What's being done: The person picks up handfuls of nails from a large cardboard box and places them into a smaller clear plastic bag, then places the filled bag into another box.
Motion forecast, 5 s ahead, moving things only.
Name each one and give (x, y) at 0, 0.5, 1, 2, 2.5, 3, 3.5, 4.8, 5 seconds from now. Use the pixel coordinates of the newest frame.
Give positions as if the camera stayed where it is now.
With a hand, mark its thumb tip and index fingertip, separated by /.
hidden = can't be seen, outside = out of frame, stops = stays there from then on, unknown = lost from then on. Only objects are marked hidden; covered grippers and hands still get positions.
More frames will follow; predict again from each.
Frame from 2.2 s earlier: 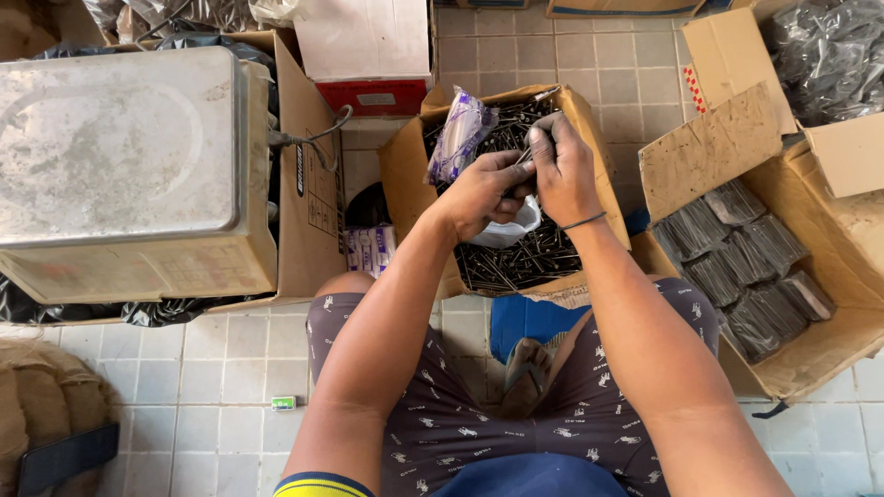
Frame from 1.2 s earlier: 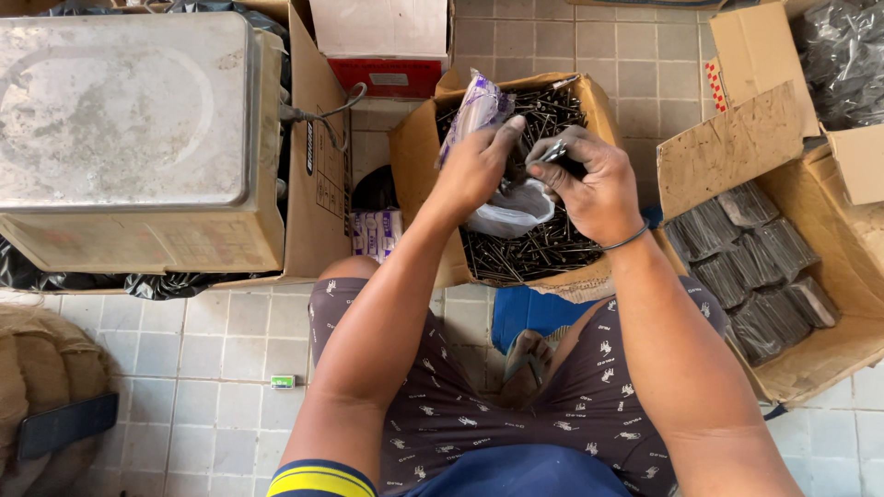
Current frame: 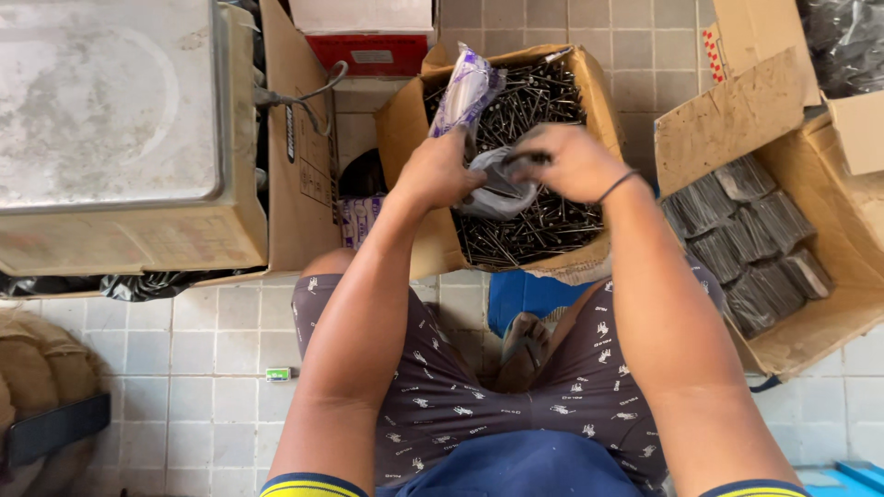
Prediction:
handful of nails: hidden hidden hidden hidden hidden hidden (560, 152) (586, 120) (566, 105)
left hand: (490, 181)/(471, 167) (496, 169)/(470, 157) (488, 158)/(464, 149) (485, 157)/(464, 147) (481, 158)/(460, 148) (484, 158)/(462, 148) (482, 153)/(459, 145) (534, 118)/(524, 110) (556, 99)/(553, 104)
right hand: (512, 176)/(512, 172) (526, 187)/(552, 179) (538, 179)/(541, 177) (589, 118)/(586, 114) (569, 159)/(579, 145) (570, 143)/(576, 140) (572, 144)/(575, 146) (578, 129)/(577, 140) (561, 121)/(559, 134)

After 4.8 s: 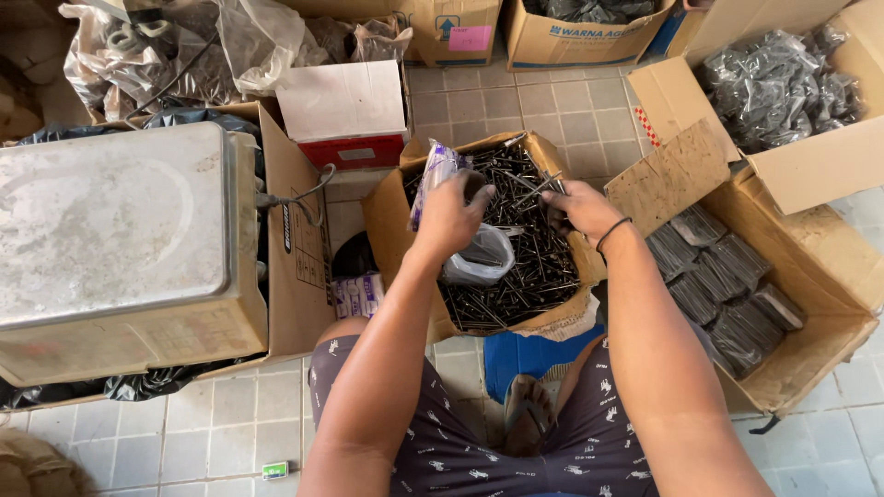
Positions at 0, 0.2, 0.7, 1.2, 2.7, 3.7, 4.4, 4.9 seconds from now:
handful of nails: (544, 191) (523, 180) (502, 183) (480, 219) (482, 193) (512, 186) (493, 181) (497, 210)
left hand: (497, 194)/(488, 187) (513, 177)/(512, 180) (504, 169)/(519, 163) (490, 172)/(510, 190) (449, 174)/(462, 175) (514, 203)/(507, 208) (497, 213)/(492, 217) (480, 230)/(439, 210)
right hand: (538, 198)/(539, 208) (521, 194)/(522, 204) (500, 180)/(484, 183) (461, 214)/(454, 229) (519, 146)/(482, 185) (534, 146)/(522, 169) (486, 187)/(487, 188) (490, 210)/(490, 209)

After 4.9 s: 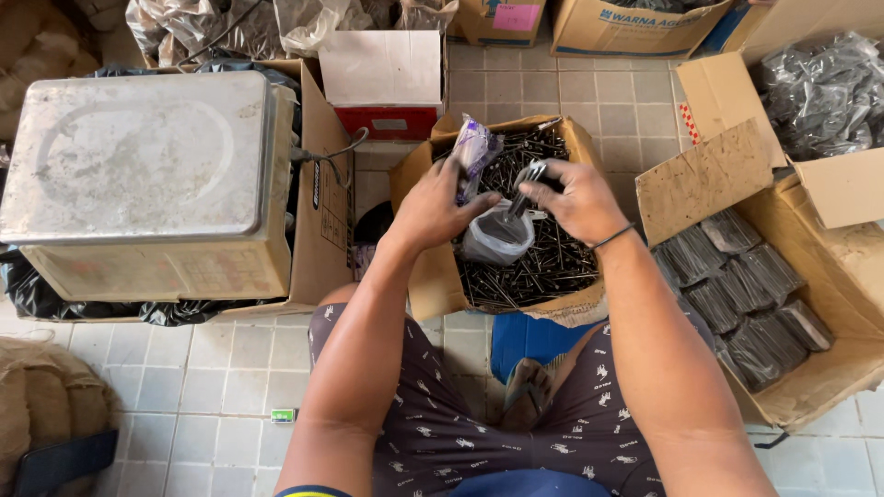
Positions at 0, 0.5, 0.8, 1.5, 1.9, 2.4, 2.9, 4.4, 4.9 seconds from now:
small clear plastic bag: (499, 233) (482, 237) (473, 241) (492, 253) (397, 259) outside outside outside outside
handful of nails: (526, 188) (499, 218) hidden hidden hidden hidden hidden hidden hidden
left hand: (506, 205)/(468, 183) (494, 218)/(487, 206) (495, 221)/(488, 206) (516, 232)/(502, 210) (426, 168)/(412, 156) (30, 36)/(15, 52) outside (83, 195)/(34, 178) (59, 167)/(37, 184)
right hand: (519, 187)/(519, 186) (497, 237)/(506, 231) (497, 233)/(497, 232) (527, 230)/(528, 218) (491, 164)/(507, 153) outside (13, 120)/(11, 60) (108, 168)/(123, 168) (112, 138)/(129, 117)

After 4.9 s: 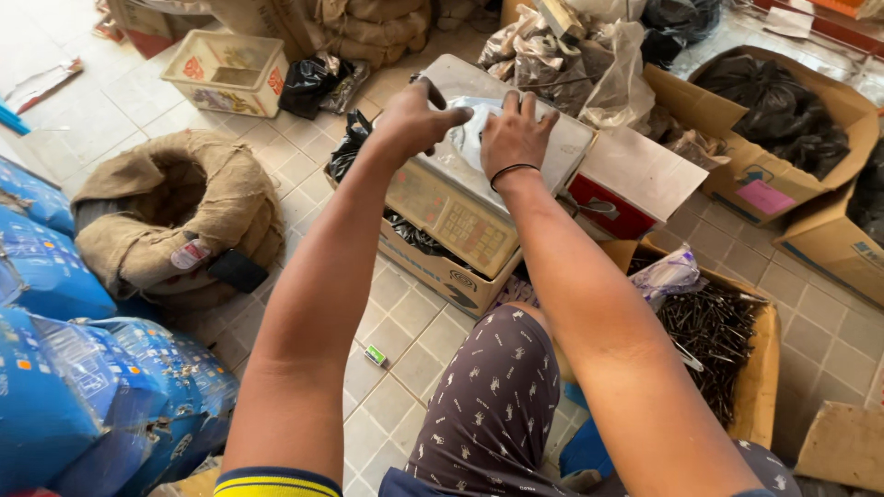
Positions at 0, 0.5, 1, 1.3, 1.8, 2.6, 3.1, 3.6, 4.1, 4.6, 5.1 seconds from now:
small clear plastic bag: (472, 130) (466, 126) (461, 134) (460, 141) (461, 169) (461, 169) (461, 169) (461, 169) (505, 147) (717, 171) outside
small bunch of nails: hidden hidden (487, 141) (488, 127) (504, 118) (636, 210) (708, 386) hidden hidden hidden hidden
left hand: (475, 119)/(445, 118) (456, 103)/(436, 114) (444, 100)/(428, 113) (445, 84)/(433, 97) (441, 73)/(430, 91) (469, 78)/(457, 63) (493, 104)/(478, 94) (490, 111)/(473, 105) (470, 143)/(455, 110) (623, 41)/(626, 34) (792, 202)/(795, 189)
right hand: (487, 116)/(500, 109) (486, 126)/(493, 141) (501, 135)/(500, 155) (481, 133)/(484, 119) (492, 131)/(501, 113) (626, 236)/(627, 224) (689, 388)/(703, 381) (657, 334)/(676, 328) (487, 155)/(508, 130) (714, 90)/(717, 81) (880, 267)/outside

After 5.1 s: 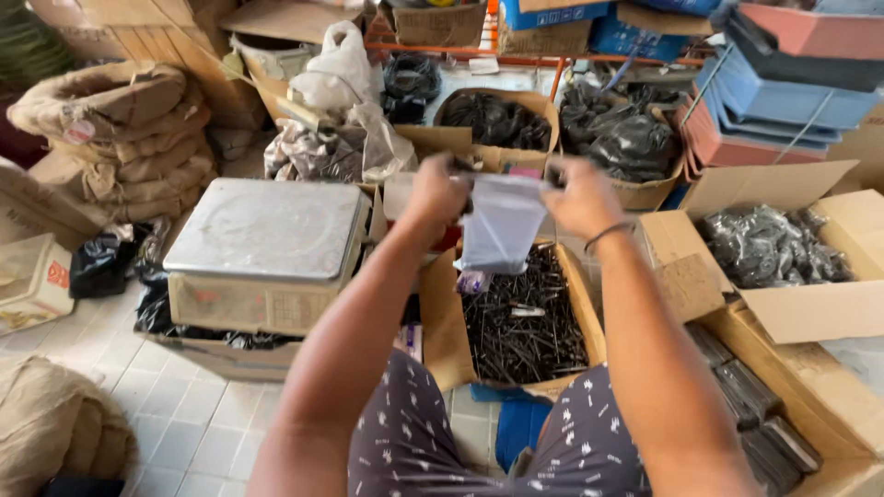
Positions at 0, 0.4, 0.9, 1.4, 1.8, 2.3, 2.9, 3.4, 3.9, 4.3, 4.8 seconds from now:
small clear plastic bag: (500, 224) (511, 310) (508, 295) (504, 297) (504, 293) (506, 299) (503, 302) (497, 303) (502, 311) stops
left hand: (470, 189)/(471, 180) (489, 290)/(488, 286) (485, 290)/(488, 285) (478, 268)/(474, 273) (507, 319)/(504, 301) (487, 307)/(504, 300) (475, 313)/(494, 315) (474, 303)/(480, 298) (501, 332)/(491, 303) (499, 322)/(492, 297) (503, 321)/(507, 306)
right hand: (542, 203)/(545, 189) (534, 302)/(533, 291) (533, 309)/(555, 291) (504, 323)/(511, 305) (502, 316)/(506, 308) (513, 306)/(506, 302) (513, 309)/(531, 313) (500, 321)/(512, 311) (498, 334)/(507, 321) (504, 330)/(513, 318) (510, 324)/(516, 318)

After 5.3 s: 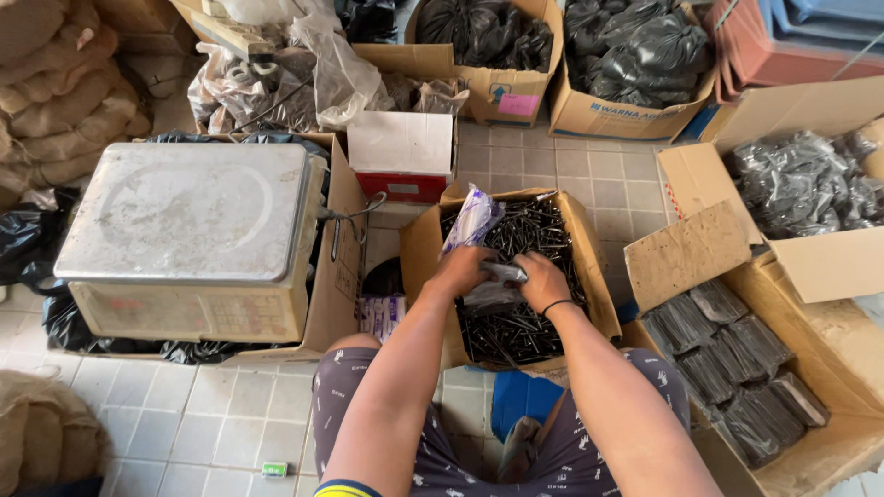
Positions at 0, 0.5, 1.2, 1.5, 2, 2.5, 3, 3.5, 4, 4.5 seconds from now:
left hand: (502, 281)/(505, 266) (496, 271)/(503, 261) (492, 264)/(497, 257) (492, 264)/(496, 256) (483, 296)/(471, 258) (495, 281)/(489, 261) (496, 282)/(485, 258) (494, 279)/(488, 259) (494, 283)/(495, 270) (507, 308)/(509, 305)
right hand: (505, 282)/(509, 267) (506, 289)/(500, 272) (482, 292)/(491, 286) (489, 293)/(500, 276) (492, 288)/(491, 266) (486, 290)/(496, 272) (486, 288)/(494, 279) (487, 282)/(489, 270) (486, 278)/(487, 269) (503, 280)/(493, 273)

